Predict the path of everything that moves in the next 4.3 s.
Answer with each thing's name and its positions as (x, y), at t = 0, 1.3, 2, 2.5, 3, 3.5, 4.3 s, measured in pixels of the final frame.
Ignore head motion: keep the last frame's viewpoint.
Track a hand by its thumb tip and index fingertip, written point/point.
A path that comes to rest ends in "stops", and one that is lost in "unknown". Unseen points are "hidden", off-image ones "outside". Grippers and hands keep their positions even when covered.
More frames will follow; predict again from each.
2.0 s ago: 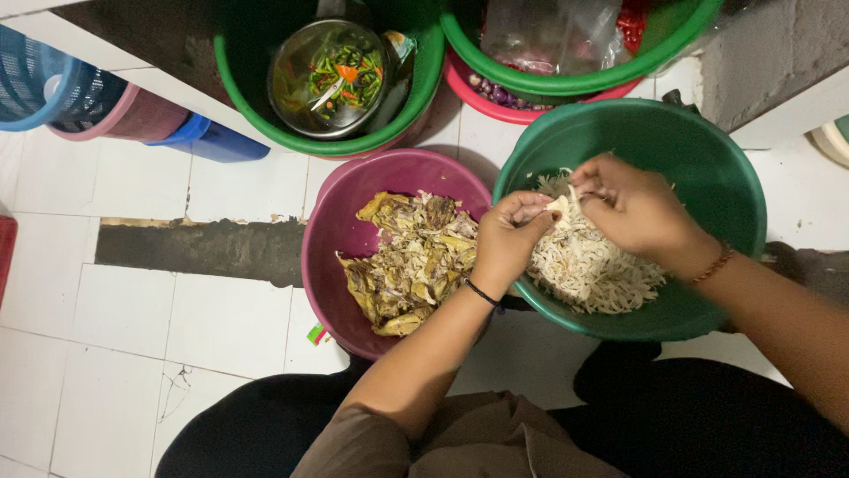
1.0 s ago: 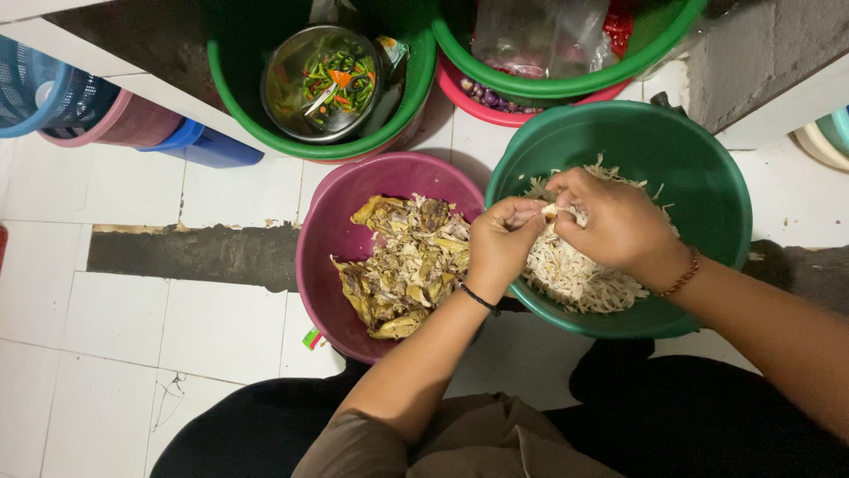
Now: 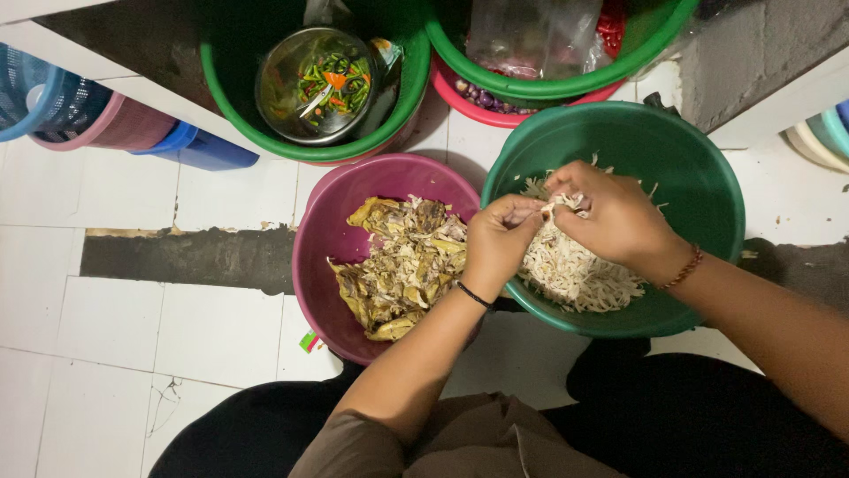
left hand: (543, 215)/(542, 208) (540, 214)/(539, 204) (537, 212)/(538, 206) (551, 263)/(569, 245) (370, 221)/(362, 208) (399, 273)/(392, 268) (416, 294)/(415, 278)
right hand: (558, 211)/(556, 183) (553, 216)/(552, 191) (551, 220)/(549, 195) (595, 243)/(583, 221) (628, 214)/(622, 182) (615, 220)/(610, 188) (609, 227)/(601, 201)

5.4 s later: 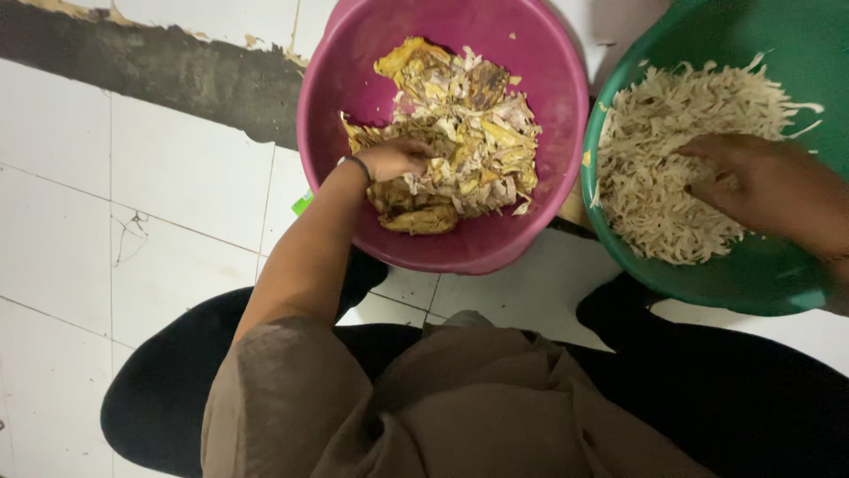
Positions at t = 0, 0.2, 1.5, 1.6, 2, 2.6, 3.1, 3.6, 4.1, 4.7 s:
chunk of cooked chicken with yellow skin: hidden (427, 152) (461, 114) (487, 113) (525, 137) (489, 143) (549, 176) (544, 168) (565, 176) (563, 169)
left hand: (423, 178)/(436, 151) (423, 175)/(426, 144) (462, 129)/(466, 99) (484, 131)/(486, 93) (522, 138)/(536, 116) (487, 141)/(506, 127) (554, 180)/(572, 163) (556, 169)/(573, 157) (570, 185)/(580, 162) (574, 168)/(582, 154)
right hand: (692, 189)/(689, 149) (692, 189)/(687, 146) (575, 139)/(565, 123) (556, 134)/(553, 114) (560, 124)/(555, 106) (624, 57)/(610, 66) (629, 179)/(592, 117) (694, 142)/(673, 121) (604, 182)/(603, 156) (600, 183)/(607, 162)

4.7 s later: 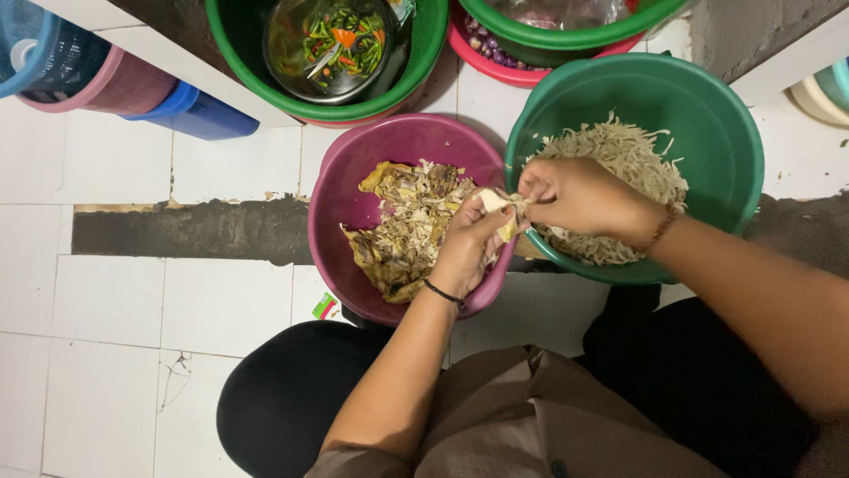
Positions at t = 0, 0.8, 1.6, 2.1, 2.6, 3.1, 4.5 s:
chunk of cooked chicken with yellow skin: (500, 211) (505, 204) (522, 216) (521, 212) (528, 211) (521, 208) (527, 215)
left hand: (507, 208)/(510, 197) (499, 212)/(499, 187) (523, 214)/(525, 198) (521, 212)/(522, 197) (523, 210)/(528, 195) (521, 207)/(525, 195) (524, 216)/(522, 202)
right hand: (528, 213)/(530, 197) (586, 208)/(588, 212) (535, 200)/(533, 180) (540, 202)/(534, 193) (545, 188)/(547, 171) (551, 191)/(545, 186) (558, 180)/(562, 162)

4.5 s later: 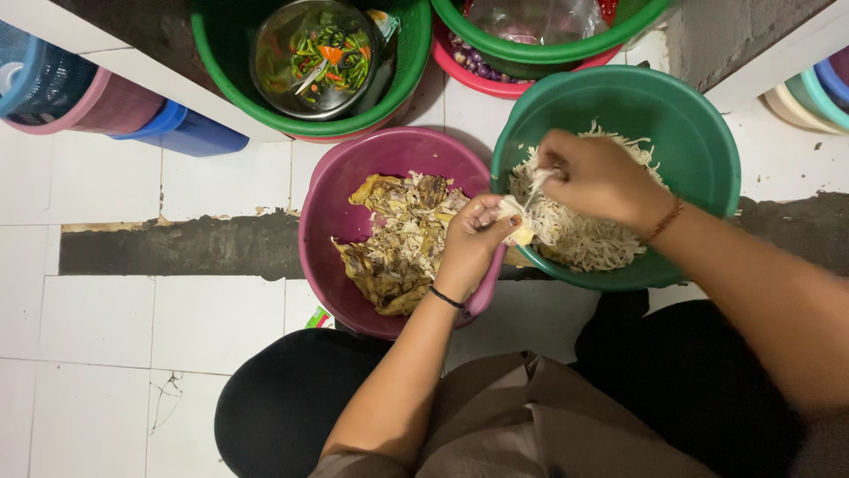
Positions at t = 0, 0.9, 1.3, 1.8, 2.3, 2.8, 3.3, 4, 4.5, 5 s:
chunk of cooked chicken with yellow skin: (516, 219) (505, 202) (505, 202) (492, 208) (480, 217) (484, 209) (485, 209) (490, 210) (498, 214) (502, 212)
left hand: (514, 221)/(511, 207) (497, 209)/(506, 194) (507, 218)/(506, 198) (470, 201)/(483, 194) (494, 209)/(497, 196) (500, 212)/(502, 203) (501, 212)/(501, 203) (502, 212)/(503, 201) (510, 217)/(511, 204) (510, 219)/(507, 209)
right hand: (545, 184)/(548, 167) (518, 213)/(510, 185) (519, 212)/(509, 183) (532, 189)/(532, 168) (521, 194)/(521, 174) (513, 208)/(509, 184) (539, 187)/(529, 178) (549, 174)/(544, 168) (522, 216)/(522, 193) (529, 203)/(521, 198)

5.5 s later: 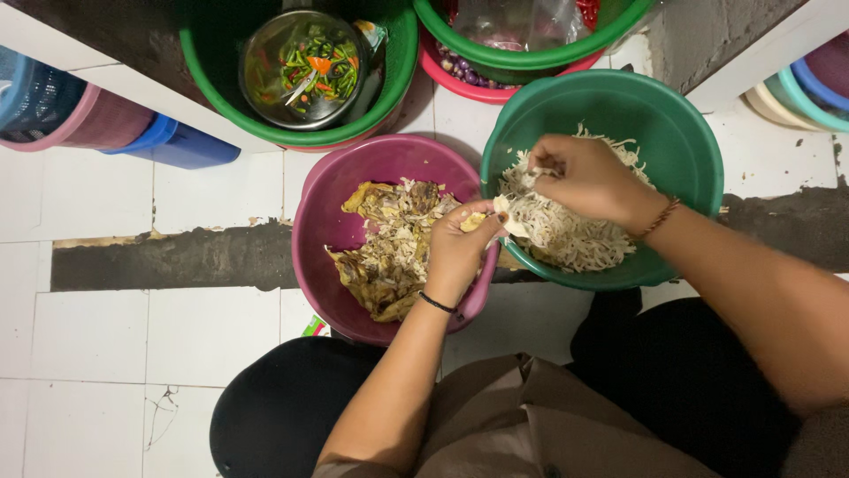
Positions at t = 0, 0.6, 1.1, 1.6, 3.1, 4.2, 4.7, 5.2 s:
right hand: (536, 186)/(535, 175) (510, 215)/(514, 188) (567, 185)/(562, 184) (535, 202)/(538, 188) (512, 223)/(516, 202) (550, 200)/(549, 189) (525, 223)/(529, 203) (520, 220)/(520, 199)

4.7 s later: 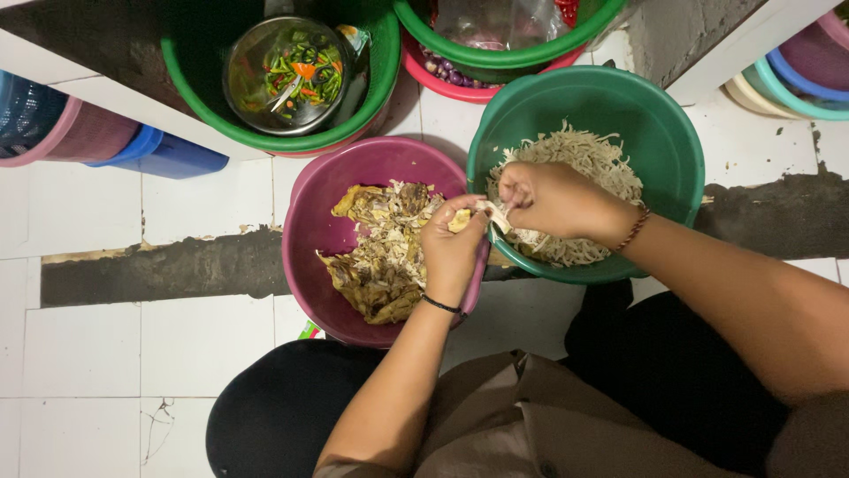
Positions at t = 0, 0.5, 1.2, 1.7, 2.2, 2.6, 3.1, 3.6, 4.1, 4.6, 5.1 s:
left hand: (485, 214)/(483, 202) (489, 217)/(487, 202) (480, 215)/(480, 198) (489, 218)/(490, 208) (483, 215)/(486, 201) (490, 217)/(493, 207) (486, 214)/(488, 207) (491, 215)/(494, 208) (487, 216)/(494, 211) (489, 216)/(493, 211) (492, 218)/(500, 214)
right hand: (510, 220)/(513, 201) (505, 217)/(503, 196) (508, 209)/(508, 196) (499, 211)/(503, 194) (552, 192)/(544, 187) (501, 214)/(498, 195) (538, 192)/(530, 195) (528, 192)/(524, 180) (502, 212)/(500, 198) (563, 182)/(563, 184) (507, 213)/(502, 201)

